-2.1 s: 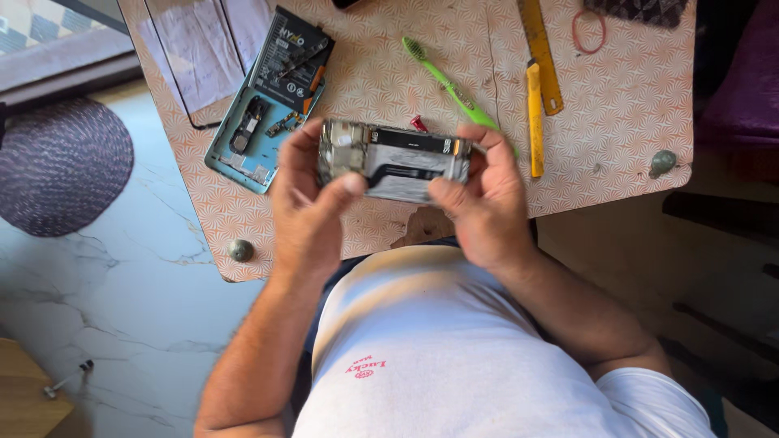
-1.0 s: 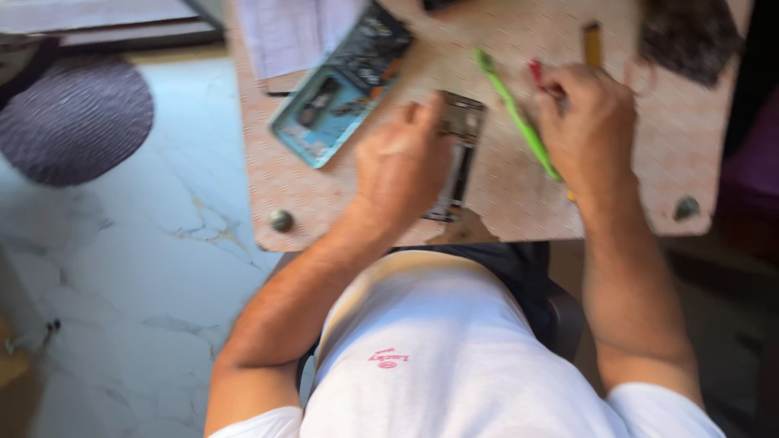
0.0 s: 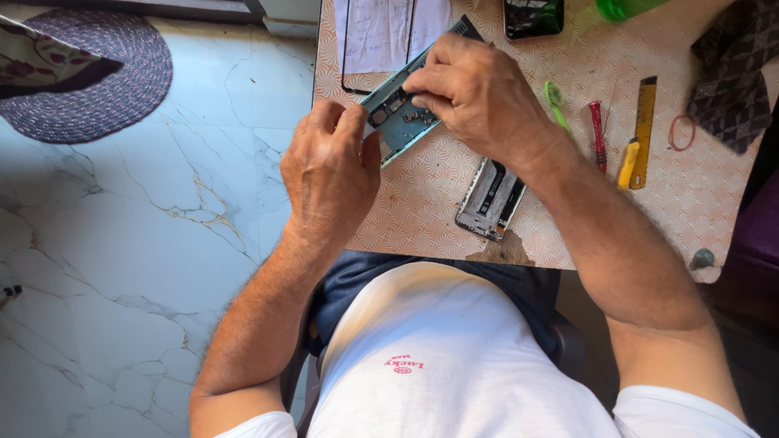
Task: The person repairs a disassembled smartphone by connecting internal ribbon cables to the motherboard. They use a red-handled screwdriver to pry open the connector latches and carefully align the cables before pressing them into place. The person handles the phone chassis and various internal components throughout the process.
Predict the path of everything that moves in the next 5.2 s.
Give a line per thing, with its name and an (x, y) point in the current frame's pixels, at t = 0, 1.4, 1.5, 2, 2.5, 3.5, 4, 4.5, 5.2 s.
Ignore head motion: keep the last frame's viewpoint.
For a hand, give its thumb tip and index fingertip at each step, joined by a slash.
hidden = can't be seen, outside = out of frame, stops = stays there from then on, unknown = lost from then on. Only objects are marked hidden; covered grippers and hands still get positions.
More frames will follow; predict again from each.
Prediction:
open smartphone chassis: (493, 195) (493, 195) (493, 195) (493, 195) (493, 195) (493, 195) (493, 195) (479, 149) (481, 158)
black plastic speaker module: (392, 106) (491, 162) (502, 166) (508, 181) (479, 175) (398, 90) (404, 81) stops
small charging circuit board: (417, 118) (417, 118) (417, 118) (417, 118) (417, 118) (466, 99) (531, 154) (502, 201) (510, 201)
left hand: (374, 137)/(361, 119) (464, 176)/(467, 159) (474, 184)/(473, 161) (480, 192)/(488, 176) (452, 192)/(454, 174) (383, 115)/(375, 93) (456, 164)/(454, 122) (475, 166)/(456, 118) (464, 147)/(459, 140)
right hand: (414, 102)/(410, 88) (510, 161)/(526, 157) (513, 174)/(538, 154) (512, 203)/(521, 176) (489, 201)/(494, 168) (470, 108)/(468, 100) (538, 167)/(536, 151) (508, 204)/(505, 202) (516, 206)/(511, 205)

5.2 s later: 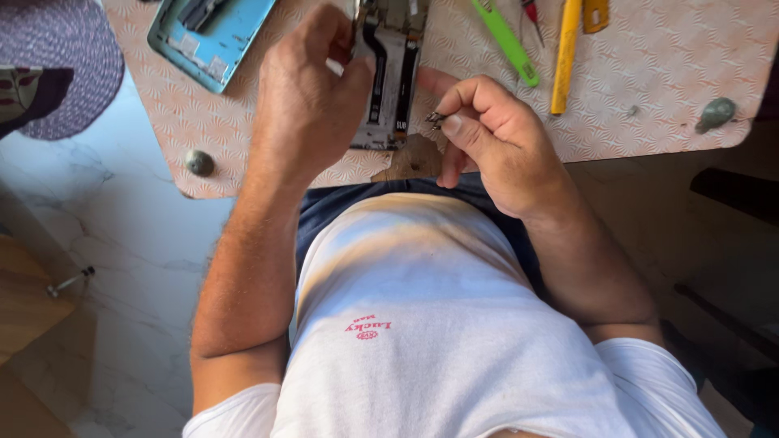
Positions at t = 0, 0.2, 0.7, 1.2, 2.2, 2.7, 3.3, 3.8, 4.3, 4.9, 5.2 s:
open smartphone chassis: (389, 67) (389, 71) (365, 15) (400, 47) (400, 40) (395, 32) (406, 43) (403, 43) (402, 40) (393, 16) (393, 20)
small charging circuit board: (435, 119) (465, 102) (438, 88) (412, 71) (404, 66) (397, 60) (402, 80) (401, 79) (401, 74) (424, 150) (429, 121)
left hand: (359, 59)/(352, 51) (371, 73)/(364, 65) (344, 45)/outside (389, 79)/(386, 87) (375, 71)/(386, 77) (375, 70)/(385, 72) (387, 86)/(386, 91) (386, 84)/(386, 90) (382, 85)/(396, 74) (387, 84)/(388, 30) (389, 88)/(388, 35)
right hand: (453, 120)/(447, 120) (475, 100)/(470, 95) (469, 92)/(460, 74) (447, 77)/(449, 57) (438, 88)/(441, 55) (434, 82)/(442, 56) (434, 81)/(441, 68) (416, 94)/(436, 58) (424, 85)/(439, 63) (454, 149)/(455, 132) (463, 126)/(469, 104)

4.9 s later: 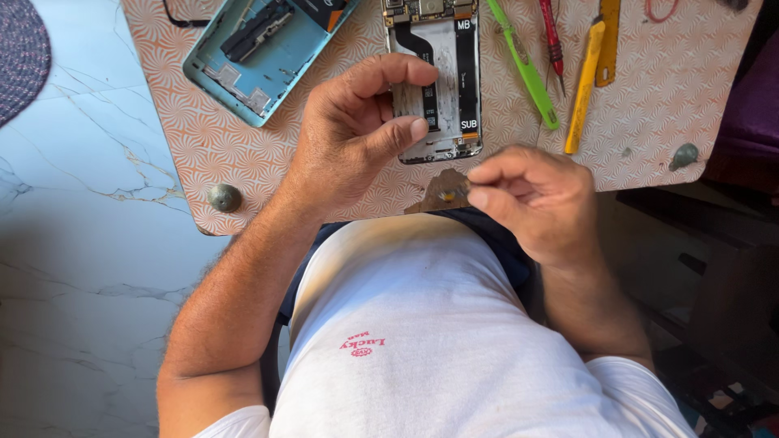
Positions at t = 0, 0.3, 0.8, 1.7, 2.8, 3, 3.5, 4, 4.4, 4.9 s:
open smartphone chassis: (435, 63) (431, 66) (428, 64) (433, 69) (430, 62) (432, 63) (430, 61) (417, 57) (418, 52) (426, 56)
small charging circuit board: (453, 193) (461, 167) (453, 180) (480, 163) (450, 161) (450, 162) (449, 162) (470, 155) (458, 149) (451, 146)
left hand: (423, 130)/(428, 76) (420, 131)/(426, 80) (425, 132)/(425, 81) (416, 134)/(421, 83) (430, 136)/(437, 81) (433, 135)/(438, 87) (426, 134)/(435, 83) (418, 121)/(420, 73) (431, 132)/(432, 92) (434, 134)/(436, 100)
right hand: (475, 191)/(477, 175) (488, 170)/(495, 150) (471, 188)/(480, 160) (509, 153)/(494, 151) (478, 143)/(463, 141) (476, 142)/(464, 143) (473, 139)/(462, 145) (494, 163)/(498, 144) (471, 158)/(481, 134) (461, 153)/(474, 128)

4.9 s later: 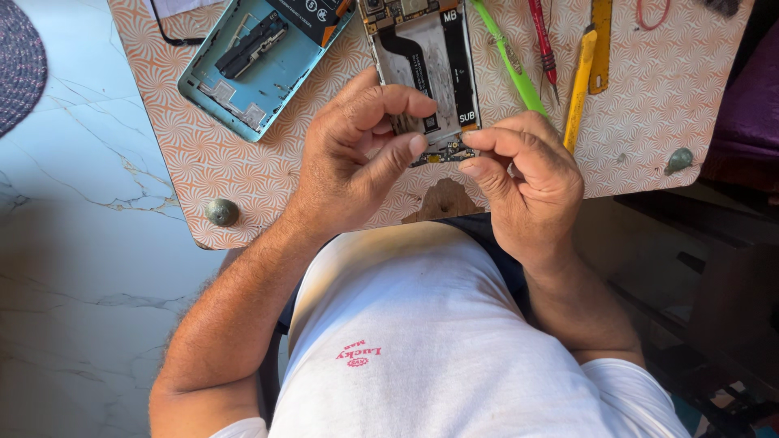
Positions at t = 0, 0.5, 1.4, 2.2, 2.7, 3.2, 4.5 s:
left hand: (430, 144)/(431, 110) (436, 161)/(431, 110) (431, 160)/(426, 109) (419, 157)/(419, 114) (426, 156)/(422, 113) (432, 140)/(428, 107) (423, 145)/(424, 113)
right hand: (457, 162)/(470, 137) (456, 163)/(468, 137) (470, 160)/(478, 139) (454, 160)/(480, 135) (452, 158)/(461, 152) (464, 154)/(473, 153) (466, 152)/(469, 151)

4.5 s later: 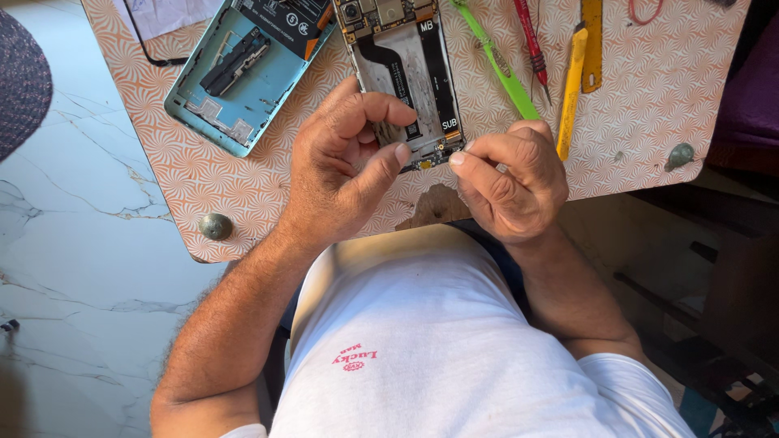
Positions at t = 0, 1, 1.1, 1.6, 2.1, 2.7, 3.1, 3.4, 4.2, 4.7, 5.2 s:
left hand: (408, 153)/(408, 122) (411, 165)/(407, 127) (414, 164)/(408, 127) (407, 153)/(408, 126) (404, 152)/(414, 132) (423, 166)/(411, 132) (419, 167)/(405, 135) (419, 172)/(407, 138) (416, 174)/(407, 142) (416, 173)/(403, 142) (422, 166)/(399, 140)
right hand: (452, 157)/(453, 158) (450, 158)/(449, 150) (450, 158)/(449, 150) (448, 159)/(450, 146) (452, 155)/(452, 144) (443, 158)/(445, 149) (466, 161)/(481, 134) (468, 163)/(482, 119) (461, 129)/(465, 116) (447, 141)/(453, 117) (445, 148)/(451, 137)

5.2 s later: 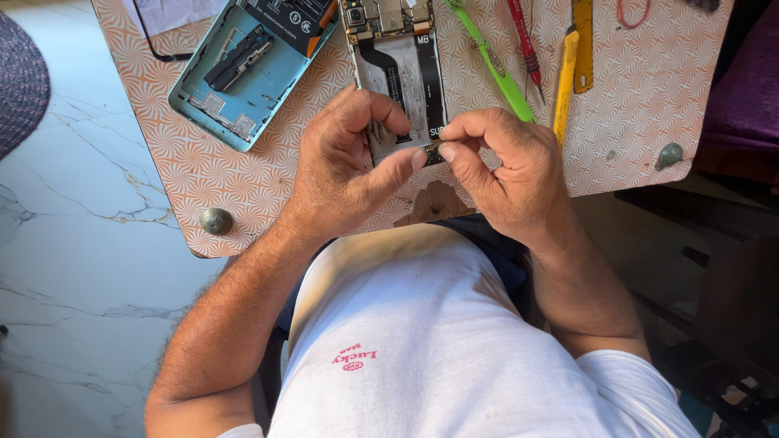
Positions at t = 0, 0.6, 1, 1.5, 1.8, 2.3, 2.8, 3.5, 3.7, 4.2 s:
open smartphone chassis: (397, 75) (393, 79) (392, 80) (398, 80) (405, 83) (408, 87) (408, 87) (404, 88) (410, 91) (411, 97)
small charging circuit board: (432, 155) (426, 159) (426, 160) (431, 163) (434, 166) (433, 169) (429, 172) (425, 170) (425, 174) (436, 171)
left hand: (422, 160)/(400, 135) (412, 157)/(392, 139) (413, 159)/(393, 138) (415, 162)/(392, 139) (418, 164)/(396, 142) (418, 166)/(398, 146) (405, 162)/(404, 143) (407, 162)/(400, 145) (394, 150)/(403, 147) (417, 166)/(412, 130)
right hand: (446, 143)/(452, 132) (439, 148)/(446, 140) (440, 155)/(444, 139) (460, 168)/(471, 125) (468, 153)/(462, 110) (448, 153)/(452, 89) (455, 147)/(455, 80) (440, 162)/(455, 69) (446, 163)/(461, 72) (460, 183)/(482, 74)

